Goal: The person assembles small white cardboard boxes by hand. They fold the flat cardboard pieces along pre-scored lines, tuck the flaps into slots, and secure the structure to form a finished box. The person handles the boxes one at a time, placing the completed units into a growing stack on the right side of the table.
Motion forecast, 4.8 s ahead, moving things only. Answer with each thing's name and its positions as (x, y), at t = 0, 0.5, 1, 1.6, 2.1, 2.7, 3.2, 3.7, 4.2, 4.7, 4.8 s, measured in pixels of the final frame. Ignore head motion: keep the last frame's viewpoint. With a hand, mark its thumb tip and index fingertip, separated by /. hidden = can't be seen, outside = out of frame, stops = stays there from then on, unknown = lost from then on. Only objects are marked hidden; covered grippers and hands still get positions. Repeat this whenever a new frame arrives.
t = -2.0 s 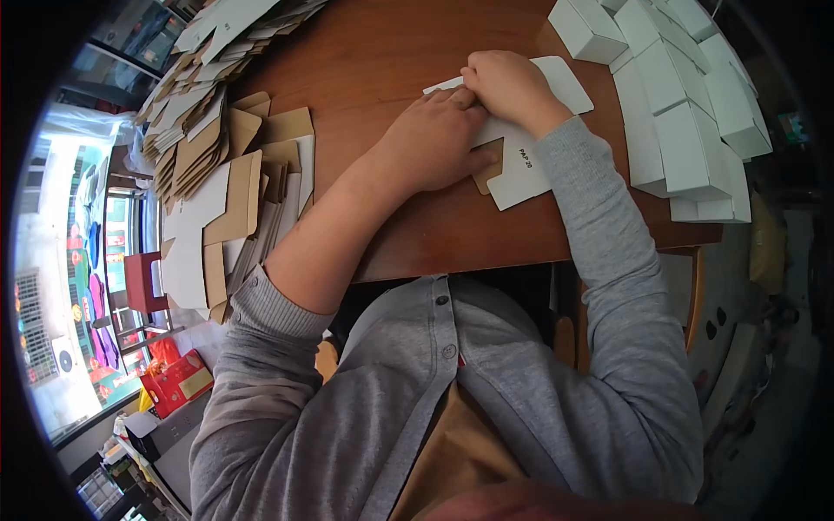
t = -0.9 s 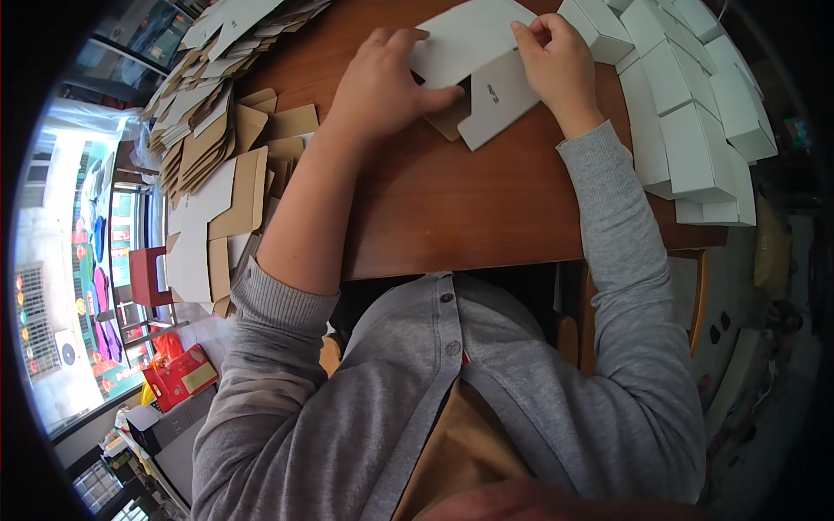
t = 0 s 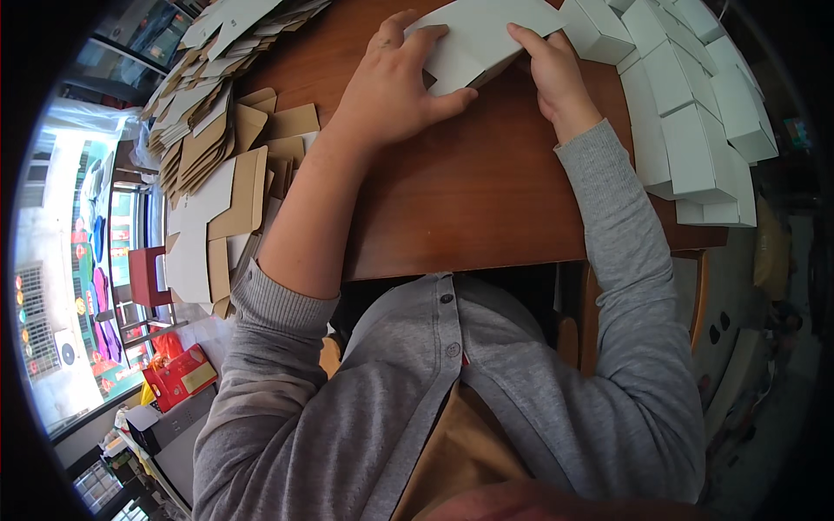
white cardboard box blank: (474, 42) (484, 65) (460, 71) stops
left hand: (470, 93)/(438, 29) (477, 126)/(466, 61) (460, 105)/(447, 70) (451, 99)/(450, 67) (448, 99)/(450, 67) unknown
right hand: (513, 26)/(513, 22) (564, 26)/(573, 30) (486, 62)/(506, 74) (498, 81)/(510, 89) (495, 80)/(509, 89) (493, 84)/(506, 93) (496, 85)/(507, 93) (489, 91)/(499, 100) (483, 91)/(495, 100) (463, 112)/(476, 118) (482, 94)/(494, 102)

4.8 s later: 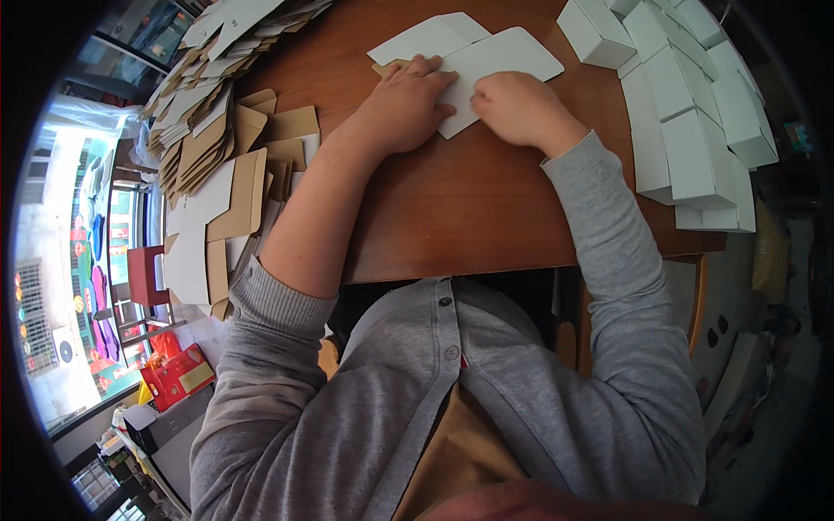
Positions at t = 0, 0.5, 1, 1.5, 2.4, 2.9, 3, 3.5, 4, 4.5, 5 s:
white cardboard box blank: (465, 72) (465, 70) (465, 71) (466, 72) (465, 73) (482, 99) (489, 109) (491, 118) (506, 128) stops
right hand: (482, 97)/(494, 105) (470, 107)/(482, 115) (470, 105)/(486, 113) (476, 101)/(489, 110) (495, 90)/(504, 98) (503, 59)/(520, 69) (508, 66)/(524, 75) (503, 73)/(521, 81) (470, 62)/(485, 71) (483, 66)/(499, 76) (488, 63)/(501, 74)

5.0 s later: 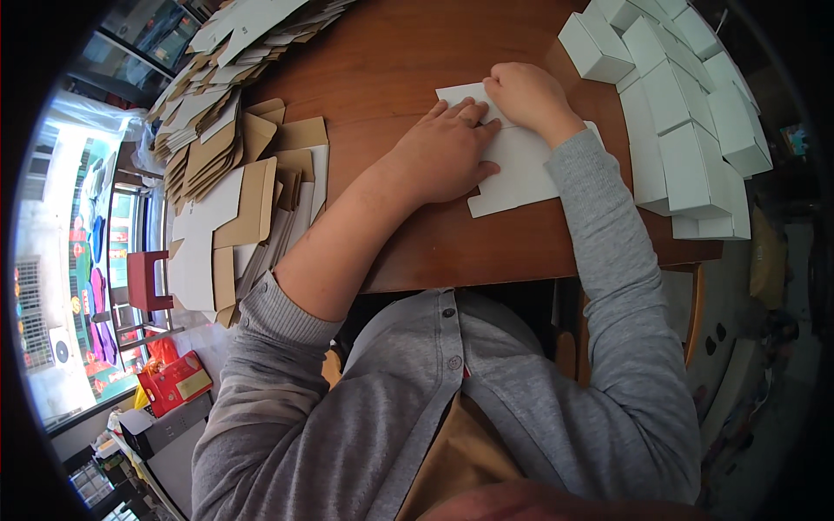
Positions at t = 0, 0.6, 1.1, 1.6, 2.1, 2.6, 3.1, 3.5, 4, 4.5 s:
left hand: (492, 161)/(493, 122) (491, 161)/(493, 121) (492, 162)/(495, 121) (493, 161)/(496, 118) (493, 161)/(496, 121) (493, 161)/(495, 122) (492, 161)/(495, 121) (492, 162)/(495, 122) (489, 154)/(487, 116) (499, 164)/(479, 89)
right hand: (492, 79)/(504, 90) (491, 78)/(500, 87) (485, 81)/(494, 90) (480, 83)/(491, 92) (488, 80)/(498, 88) (499, 76)/(509, 84) (506, 75)/(515, 85) (488, 79)/(497, 88) (511, 72)/(525, 81) (509, 66)/(529, 83)

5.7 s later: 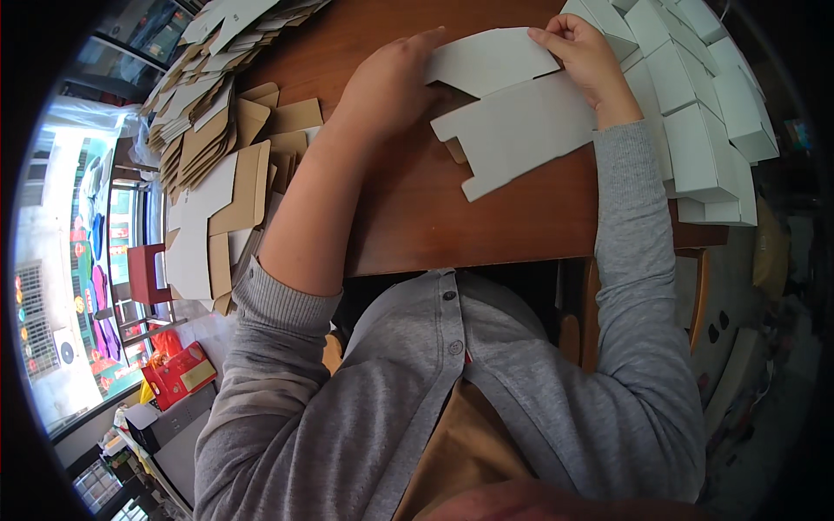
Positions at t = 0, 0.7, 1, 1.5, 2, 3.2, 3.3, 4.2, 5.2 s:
white cardboard box blank: (506, 104) (472, 67) (467, 63) (461, 76) stops
left hand: (440, 92)/(439, 35) (401, 58)/(415, 13) (411, 69)/(430, 34) (448, 100)/(441, 60) (443, 103)/(442, 62) (445, 101)/(450, 64) (444, 102)/(449, 66) (452, 97)/(442, 59) (450, 96)/(444, 62)
right hand: (534, 36)/(542, 33) (513, 86)/(519, 17) (519, 67)/(505, 22) (490, 87)/(497, 53) (477, 103)/(488, 107) (489, 102)/(498, 106) (496, 98)/(506, 105) (476, 112)/(486, 114) (509, 74)/(521, 82)

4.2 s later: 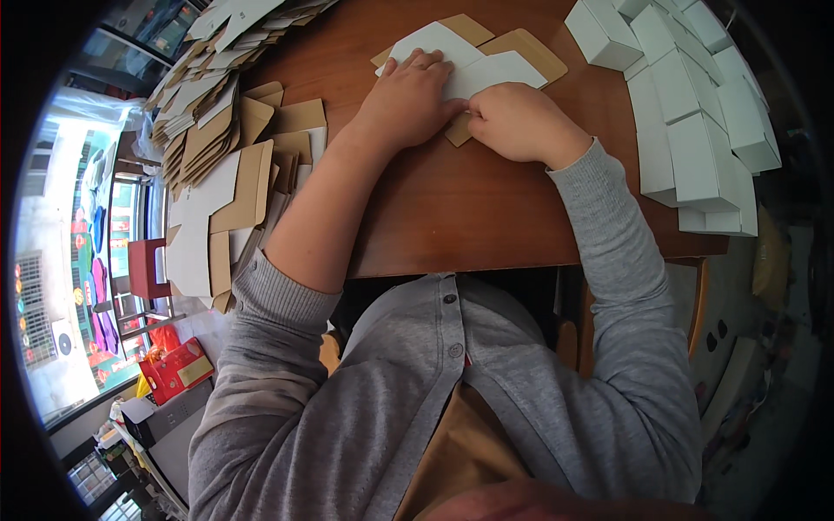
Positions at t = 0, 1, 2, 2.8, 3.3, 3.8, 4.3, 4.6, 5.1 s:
white cardboard box blank: (468, 76) (469, 77) (472, 81) (493, 117) stops
left hand: (458, 101)/(449, 62) (456, 100)/(451, 66) (471, 113)/(462, 80) (486, 127)/(481, 94) (492, 131)/(486, 98) stops
right hand: (481, 117)/(491, 120) (516, 80)/(527, 88) (503, 81)/(515, 65) (501, 71)/(519, 77) (464, 57)/(479, 66) (466, 52)/(477, 57) (466, 54)/(477, 63) (495, 48)/(504, 55) (491, 47)/(503, 55)

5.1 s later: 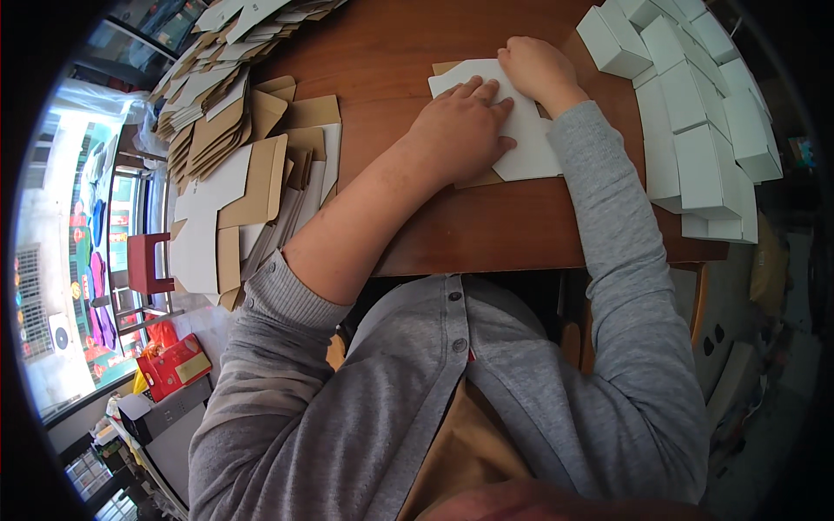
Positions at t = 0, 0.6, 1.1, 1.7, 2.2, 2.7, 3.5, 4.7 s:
white cardboard box blank: (511, 120) (512, 121) (505, 113) (498, 107) (476, 87) (468, 62) (497, 56) (512, 47)
left hand: (506, 137)/(505, 98) (505, 127)/(490, 82) (502, 120)/(477, 67) (483, 103)/(443, 50) (456, 78)/(397, 43) (456, 57)/(401, 43) (490, 62)/(437, 18) (509, 63)/outside
right hand: (504, 50)/(515, 58) (514, 61)/(540, 72) (509, 54)/(519, 63) (509, 70)/(534, 78) (536, 35)/(556, 37) (528, 34)/(510, 38) (519, 29)/(504, 30) (528, 60)/(536, 16)

